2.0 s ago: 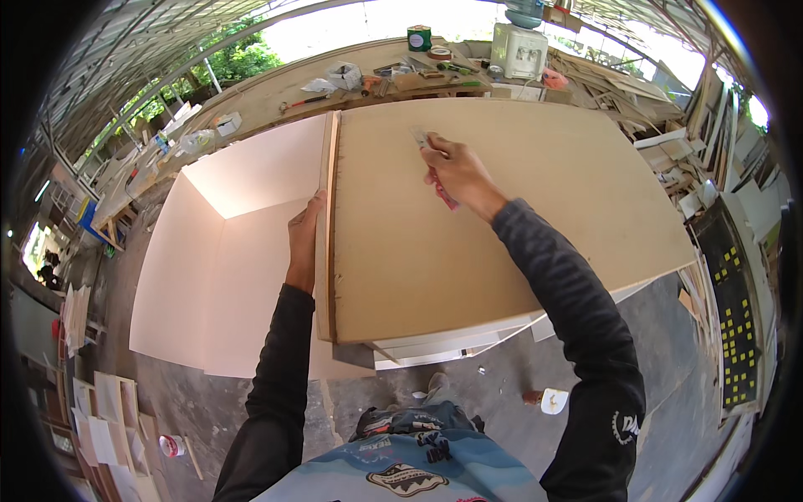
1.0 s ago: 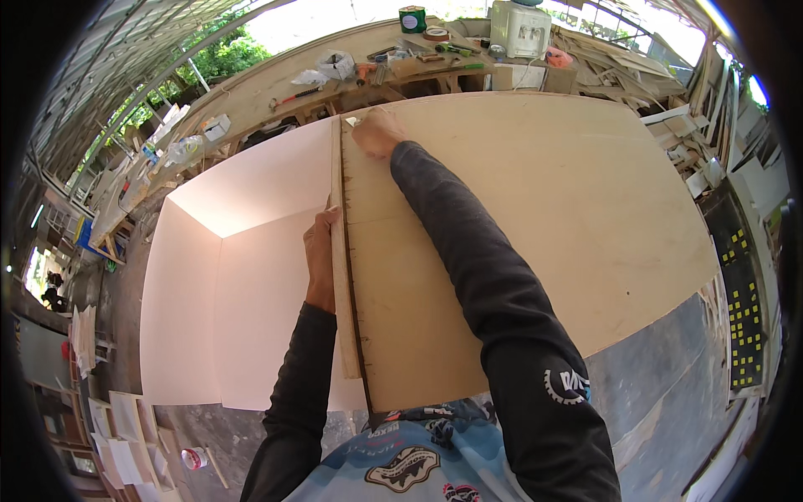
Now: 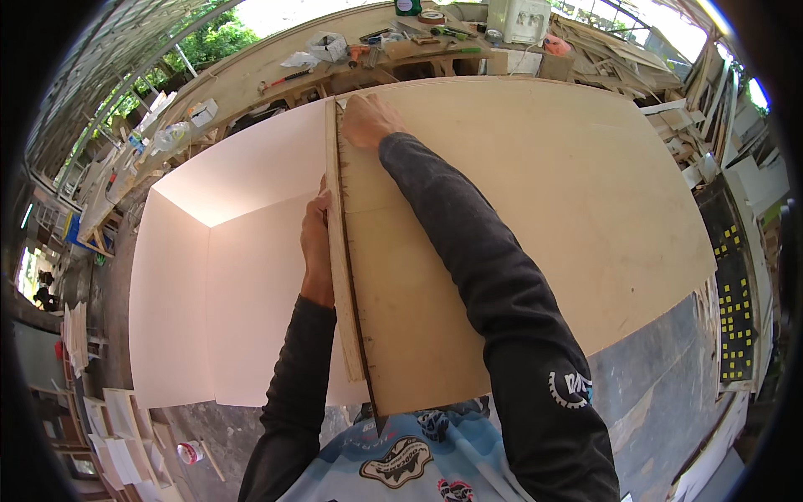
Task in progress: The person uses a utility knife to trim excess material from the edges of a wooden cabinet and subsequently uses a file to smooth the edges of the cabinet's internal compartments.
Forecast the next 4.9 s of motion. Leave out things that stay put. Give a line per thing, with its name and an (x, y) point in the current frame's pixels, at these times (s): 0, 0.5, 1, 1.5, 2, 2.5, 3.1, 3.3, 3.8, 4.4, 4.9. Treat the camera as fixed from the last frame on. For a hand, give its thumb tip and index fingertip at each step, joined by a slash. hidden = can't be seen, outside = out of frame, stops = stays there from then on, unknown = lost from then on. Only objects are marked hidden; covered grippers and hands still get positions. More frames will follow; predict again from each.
red utility knife: (351, 112) (352, 117) (354, 137) (357, 169) (363, 210) (372, 269) (394, 322) (390, 321) (395, 340) (408, 410) (416, 442)
long wooden strip: (336, 223) (338, 222) (336, 223) (335, 225) (332, 224) (330, 225) (333, 243) (332, 269) (339, 289) (336, 288) (334, 280)
left hand: (324, 193)/(335, 182) (324, 193)/(334, 182) (323, 188)/(341, 179) (321, 182)/(342, 180) (322, 179)/(339, 181) (320, 177)/(335, 176) (325, 195)/(345, 195) (326, 235)/(348, 238) (327, 251)/(348, 256) (328, 244)/(350, 240) (320, 236)/(341, 223)
right hand: (352, 124)/(355, 121) (350, 133)/(355, 128) (355, 158)/(359, 153) (358, 193)/(362, 183) (366, 243)/(373, 233) (379, 301)/(380, 258) (392, 356)/(395, 304) (386, 355)/(394, 305) (389, 374)/(399, 330) (414, 446)/(410, 393) (418, 475)/(416, 426)

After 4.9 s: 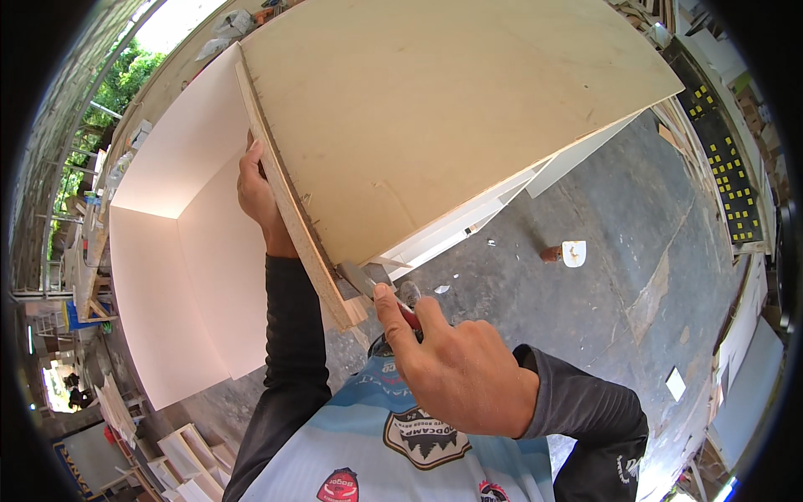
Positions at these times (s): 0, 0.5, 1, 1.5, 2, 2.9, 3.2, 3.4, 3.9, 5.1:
red utility knife: (401, 311) (412, 331) (425, 349) (504, 324) (476, 357) (409, 362) (384, 322) (383, 290) (365, 269) (349, 262)
long wooden strip: (277, 184) (272, 179) (274, 178) (302, 218) (270, 370) (317, 286) (313, 284) (310, 283) (308, 266) (315, 276)
left hand: (248, 145)/(267, 131) (247, 145)/(262, 127) (253, 143)/(263, 128) (258, 188)/(272, 159) (276, 380)/(255, 353) (304, 309)/(314, 289) (292, 310)/(306, 285) (292, 307)/(307, 279) (330, 266)/(338, 233) (343, 275)/(347, 243)
right hand: (421, 357)/(394, 289) (426, 377)/(401, 305) (428, 388)/(408, 325) (509, 334)/(505, 308) (479, 355)/(470, 345) (408, 359)/(420, 347) (381, 326)/(392, 308) (382, 298)/(394, 276) (364, 281)/(382, 249) (347, 273)/(370, 240)

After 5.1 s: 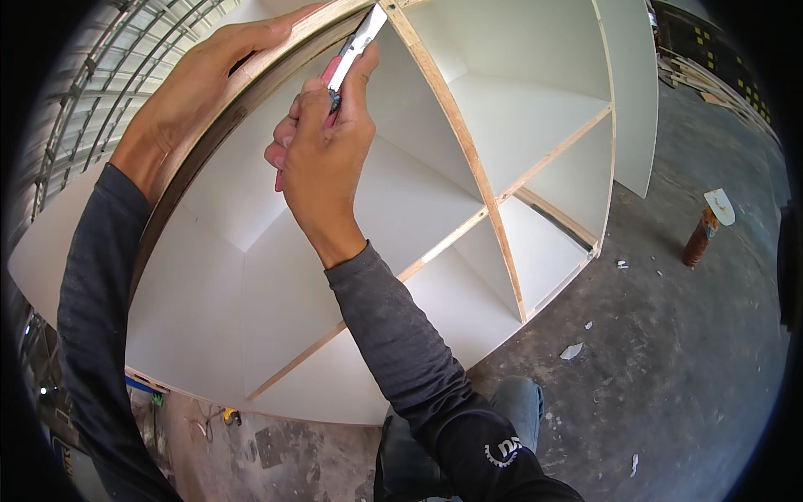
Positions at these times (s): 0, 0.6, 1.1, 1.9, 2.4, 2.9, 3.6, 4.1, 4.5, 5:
red utility knife: (330, 94) (282, 121) (243, 167) (244, 165) (171, 253) (181, 259) (181, 263) (151, 326) (149, 336) (161, 338)
long wooden strip: (238, 80) (234, 87) (222, 104) (164, 173) (140, 217) (149, 217) (141, 235) (142, 234) (146, 224) (136, 257)
left hand: (280, 28)/(311, 19) (275, 34)/(298, 39) (288, 31)/(308, 26) (207, 97)/(246, 71) (196, 112)/(228, 83) (138, 237)/(150, 200) (115, 330)/(122, 270) (106, 307)/(113, 272) (106, 306)/(113, 275) (112, 306)/(121, 273)
right hand: (311, 83)/(370, 49) (255, 131)/(322, 88) (223, 189)/(279, 131) (225, 179)/(282, 119) (158, 275)/(198, 217) (169, 277)/(201, 223) (166, 284)/(200, 222) (148, 339)/(164, 291) (149, 354)/(157, 305) (184, 338)/(149, 344)

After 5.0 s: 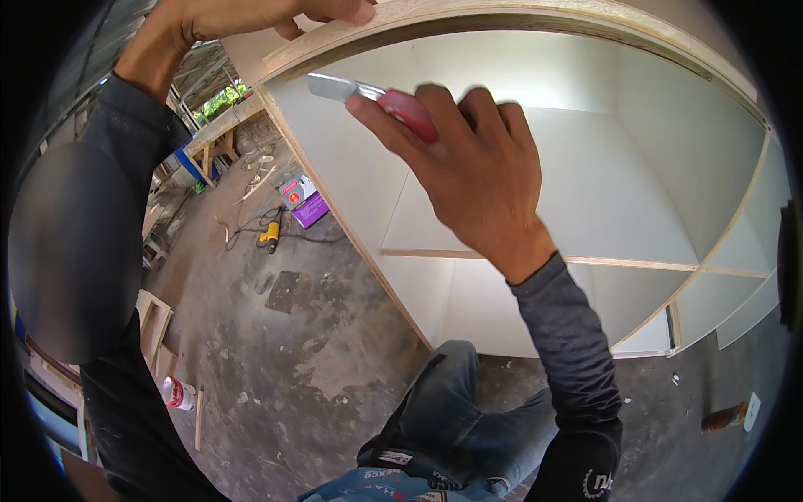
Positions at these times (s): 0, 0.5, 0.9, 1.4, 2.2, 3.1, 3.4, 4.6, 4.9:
red utility knife: (395, 108) (352, 76) (352, 75) (385, 70) (545, 54) (709, 177) (590, 345) hidden hidden
long wooden strip: (483, 8) (471, 20) (350, 36) (339, 33) (361, 14) (538, 34) (562, 75) hidden hidden
left hand: (373, 15)/(415, 1) (376, 16)/(411, 2) (373, 17)/(416, 5) (371, 19)/(395, 10) (343, 19)/(358, 14) (383, 53)/(425, 20) (368, 89)/(427, 49) unknown
right hand: (425, 134)/(372, 100) (361, 92)/(365, 72) (363, 85)/(364, 73) (391, 86)/(372, 62) (574, 115)/(514, 52) (701, 197)/(694, 147) (584, 357)/(590, 333) unknown

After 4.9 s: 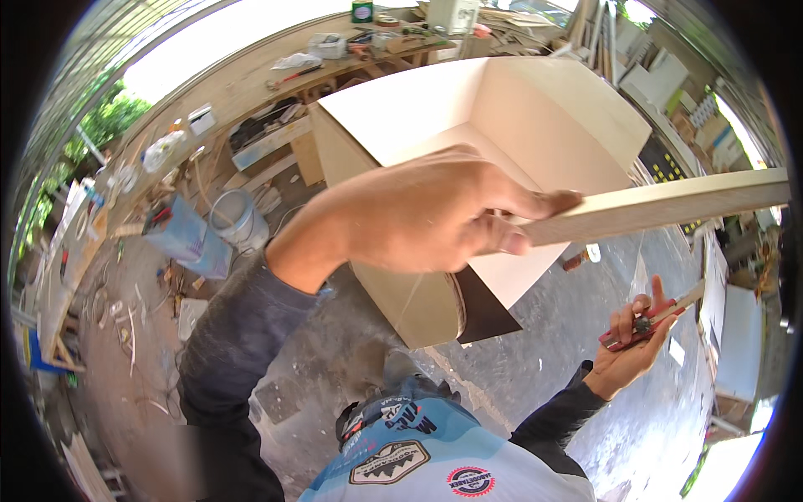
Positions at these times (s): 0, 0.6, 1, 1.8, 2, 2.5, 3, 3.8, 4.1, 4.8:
red utility knife: (652, 320) (582, 360) (521, 430) (481, 202) (463, 194) (479, 199) (385, 282) (391, 252) (397, 259) (359, 216)
long wooden strip: (602, 216) (510, 224) (433, 219) (385, 178) (395, 184) (415, 199) (420, 200) (410, 220) stops
left hand: (518, 241)/(540, 212) (426, 184)/(460, 190) (386, 174)/(416, 192) (347, 145)/(376, 165) (343, 140)/(373, 162) (410, 194)/(424, 221) (417, 193)/(425, 222) (442, 236)/(427, 263) (443, 234)/(429, 264) (440, 233)/(421, 256)
right hand: (675, 313)/(658, 275) (570, 356)/(578, 351) (519, 429)/(535, 417) (455, 211)/(464, 228) (437, 204)/(454, 217) (445, 200)/(462, 211) (387, 279)/(432, 315) (419, 245)/(411, 248) (415, 239)/(429, 263) (373, 197)/(403, 236)

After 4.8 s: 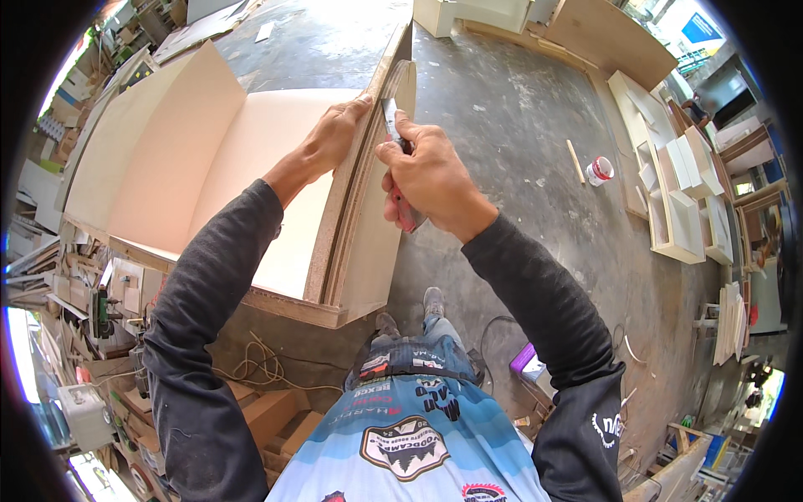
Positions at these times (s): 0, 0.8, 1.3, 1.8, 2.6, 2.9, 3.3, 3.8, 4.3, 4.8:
red utility knife: (400, 169) (368, 254) (351, 322) (345, 370) (364, 383) (388, 358) (377, 368) (357, 357) (353, 399) (375, 309)
long wooden strip: (351, 153) (345, 145) (345, 144) (344, 142) (343, 139) (344, 156) stops
left hand: (367, 96)/(384, 121) (365, 91)/(377, 117) (365, 93)/(375, 113) (364, 90)/(376, 109) (357, 94)/(368, 114) (339, 154)/(349, 188) (346, 182)/(349, 227) (351, 181)/(363, 208) (343, 181)/(357, 208) (338, 178)/(351, 206)
right hand: (383, 147)/(390, 120) (354, 259)/(369, 207) (342, 334)/(360, 264) (336, 388)/(357, 314) (359, 400)/(365, 328) (379, 364)/(388, 301) (370, 378)/(374, 319) (346, 369)/(366, 292) (353, 422)/(350, 348) (363, 313)/(367, 250)

